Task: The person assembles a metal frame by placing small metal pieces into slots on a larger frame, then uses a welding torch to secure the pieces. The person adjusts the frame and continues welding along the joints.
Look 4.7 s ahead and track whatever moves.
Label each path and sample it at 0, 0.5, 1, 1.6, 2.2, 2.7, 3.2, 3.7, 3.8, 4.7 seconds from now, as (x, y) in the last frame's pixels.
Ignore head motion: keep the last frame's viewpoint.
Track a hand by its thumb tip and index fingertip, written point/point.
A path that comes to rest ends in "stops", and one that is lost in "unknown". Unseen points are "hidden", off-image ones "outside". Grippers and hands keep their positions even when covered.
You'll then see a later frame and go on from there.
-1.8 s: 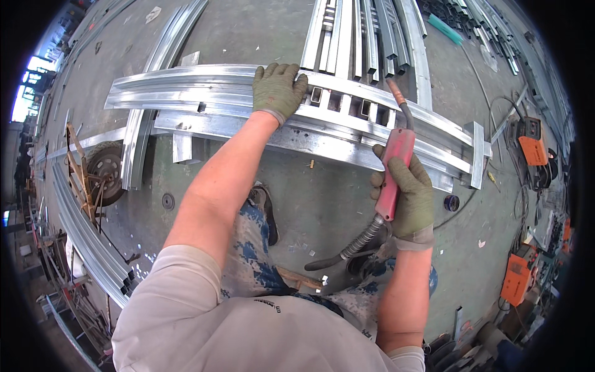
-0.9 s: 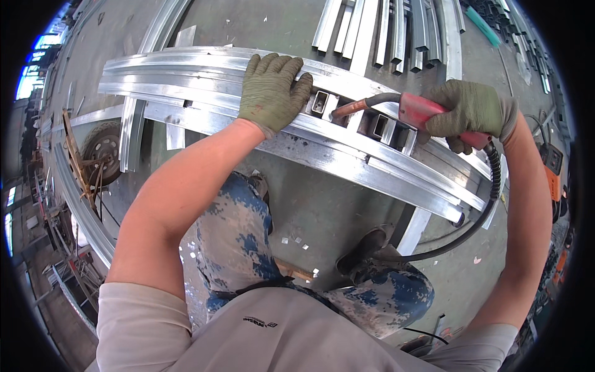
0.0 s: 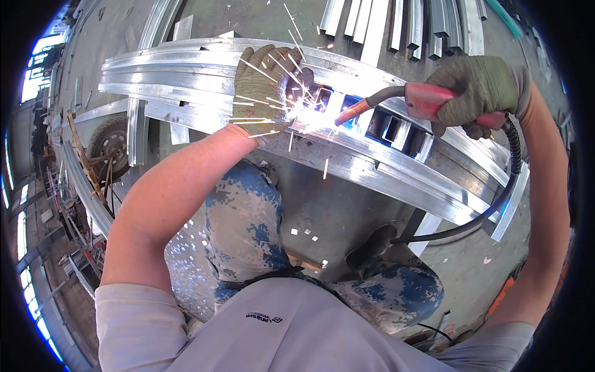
red-handled welding torch: (430, 102) (436, 105) (438, 108) (460, 118) (458, 122) (457, 121) (488, 131) (482, 151) stops
left hand: (305, 85)/(299, 55) (313, 76)/(305, 52) (315, 73)/(308, 48) (310, 72)/(301, 50) (310, 74)/(305, 50) (312, 71)/(305, 49) (312, 71)/(306, 48) (308, 73)/(302, 50) stops
right hand: (445, 128)/(436, 113) (450, 130)/(441, 106) (451, 133)/(444, 117) (468, 140)/(462, 122) (470, 143)/(464, 126) (471, 144)/(461, 124) (496, 153)/(488, 133) (492, 173)/(487, 155) stops

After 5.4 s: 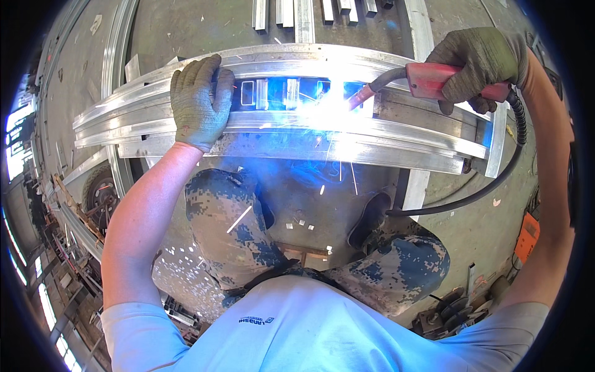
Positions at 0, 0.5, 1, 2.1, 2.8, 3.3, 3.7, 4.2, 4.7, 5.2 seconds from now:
red-handled welding torch: (430, 80) (453, 85) (461, 94) (463, 96) (489, 75) (465, 168) (437, 166) (426, 178) (427, 170) (429, 168)
curved two-rail metal frame with short rungs: (245, 92) (245, 93) (243, 93) (245, 90) (258, 68) (271, 46) (268, 51) stops
left hand: (228, 76)/(219, 61) (227, 76)/(219, 61) (224, 75)/(216, 59) (226, 75)/(219, 57) (245, 53)/(237, 42) (252, 38)/(245, 27) (265, 72)/(259, 51) (235, 93)/(236, 86) (249, 92)/(251, 86) (258, 95)/(262, 87)
right hand: (450, 101)/(439, 88) (469, 107)/(460, 93) (474, 115)/(469, 104) (473, 116)/(465, 107) (467, 70)/(456, 65) (462, 147)/(459, 131) (438, 140)/(434, 138) (424, 149)/(422, 149) (424, 146)/(425, 149) (429, 147)/(428, 150)

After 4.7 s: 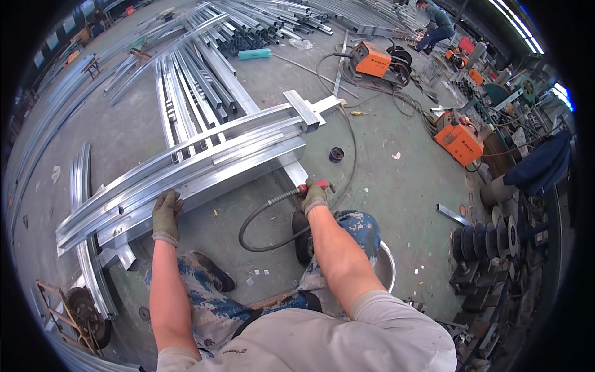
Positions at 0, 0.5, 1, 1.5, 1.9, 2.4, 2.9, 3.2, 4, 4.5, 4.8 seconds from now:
red-handled welding torch: (313, 187) (315, 185) (319, 188) (311, 187) (311, 180) (303, 177) stops
left hand: (171, 191)/(172, 191) (175, 187)/(177, 186) (176, 188)/(178, 187) (188, 186)/(191, 184) (189, 190)/(193, 187) (191, 184)/(195, 183) (187, 184)/(190, 182) (183, 185)/(186, 183) stops
right hand: (305, 178)/(311, 181) (310, 177)/(314, 181) (314, 178)/(318, 185) (305, 180)/(317, 184) (302, 175)/(320, 184) (300, 183)/(307, 178) (310, 138)/(313, 132) (311, 152)/(312, 148) (302, 151)/(301, 149) stops

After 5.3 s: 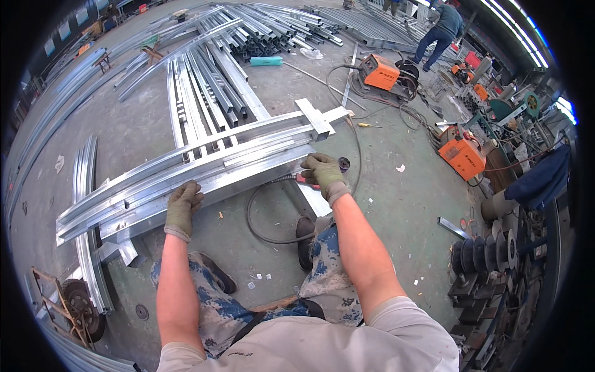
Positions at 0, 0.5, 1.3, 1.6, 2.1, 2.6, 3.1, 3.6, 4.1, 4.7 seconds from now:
curved two-rail metal frame with short rungs: (184, 158) (184, 158) (184, 158) (184, 158) (184, 158) (173, 167) (164, 178) (151, 180) (155, 178) (153, 167)
left hand: (192, 184)/(195, 183) (190, 184)/(192, 185) (181, 190)/(182, 190) (164, 188)/(167, 186) (162, 181)/(164, 182) (151, 177)/(144, 189) (154, 175)/(161, 190) (156, 180)/(157, 198) (154, 178)/(153, 194) (126, 178)/(130, 178)
right hand: (306, 159)/(305, 156) (302, 160)/(302, 157) (300, 159)/(297, 158) (294, 157)/(291, 157) (292, 155)/(292, 152) (283, 160)/(289, 153) (222, 153)/(224, 138) (164, 173)/(166, 161) (162, 172)/(165, 161) (138, 170)/(139, 160)

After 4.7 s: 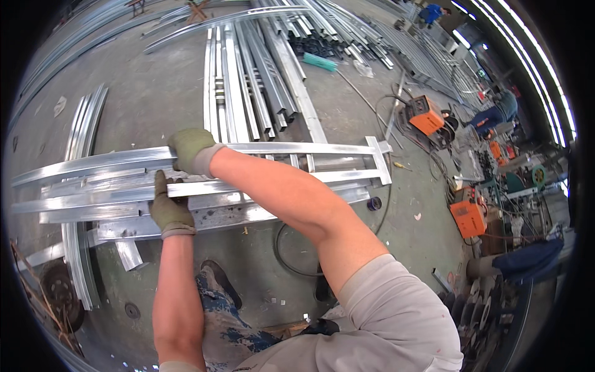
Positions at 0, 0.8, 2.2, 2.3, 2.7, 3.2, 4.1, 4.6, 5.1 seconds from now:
curved two-rail metal frame with short rungs: (200, 170) (175, 184) (199, 201) (198, 200) (196, 202) (207, 195) (204, 193) (219, 206) (222, 210)
left hand: (157, 172)/(160, 170) (144, 179)/(144, 181) (162, 166)/(163, 172) (165, 166)/(163, 171) (172, 176)/(160, 168) (177, 174)/(162, 168) (194, 196)/(184, 192) (180, 198)/(164, 191) (172, 214)/(160, 204)
right hand: (176, 165)/(177, 151) (165, 178)/(171, 164) (295, 271)/(298, 252) (294, 272)/(297, 253) (291, 275)/(294, 257) (294, 275)/(297, 259) (288, 266)/(292, 252) (307, 282)/(310, 264) (318, 285)/(321, 268)

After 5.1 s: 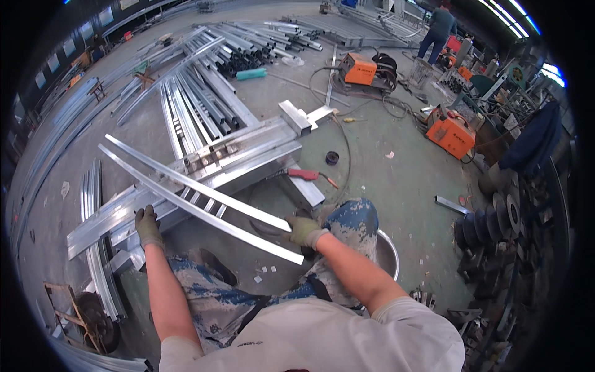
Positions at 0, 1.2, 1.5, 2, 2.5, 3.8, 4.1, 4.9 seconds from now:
red-handled welding torch: (303, 174) (303, 174) (313, 173) (317, 147) (371, 111) (241, 193) (211, 196) (177, 212)
left hand: (151, 203)/(146, 204) (162, 195)/(155, 193) (164, 194)/(158, 192) (163, 196)/(158, 194) (158, 202)/(153, 202) (158, 208)/(153, 206) (159, 207)/(153, 204) (163, 198)/(164, 200)
right hand: (285, 235)/(287, 221) (295, 178)/(300, 178) (296, 177)/(296, 179) (310, 152)/(313, 150) (373, 115)/(377, 107) (257, 193)/(251, 184) (234, 200)/(231, 198) (227, 189)/(229, 193)

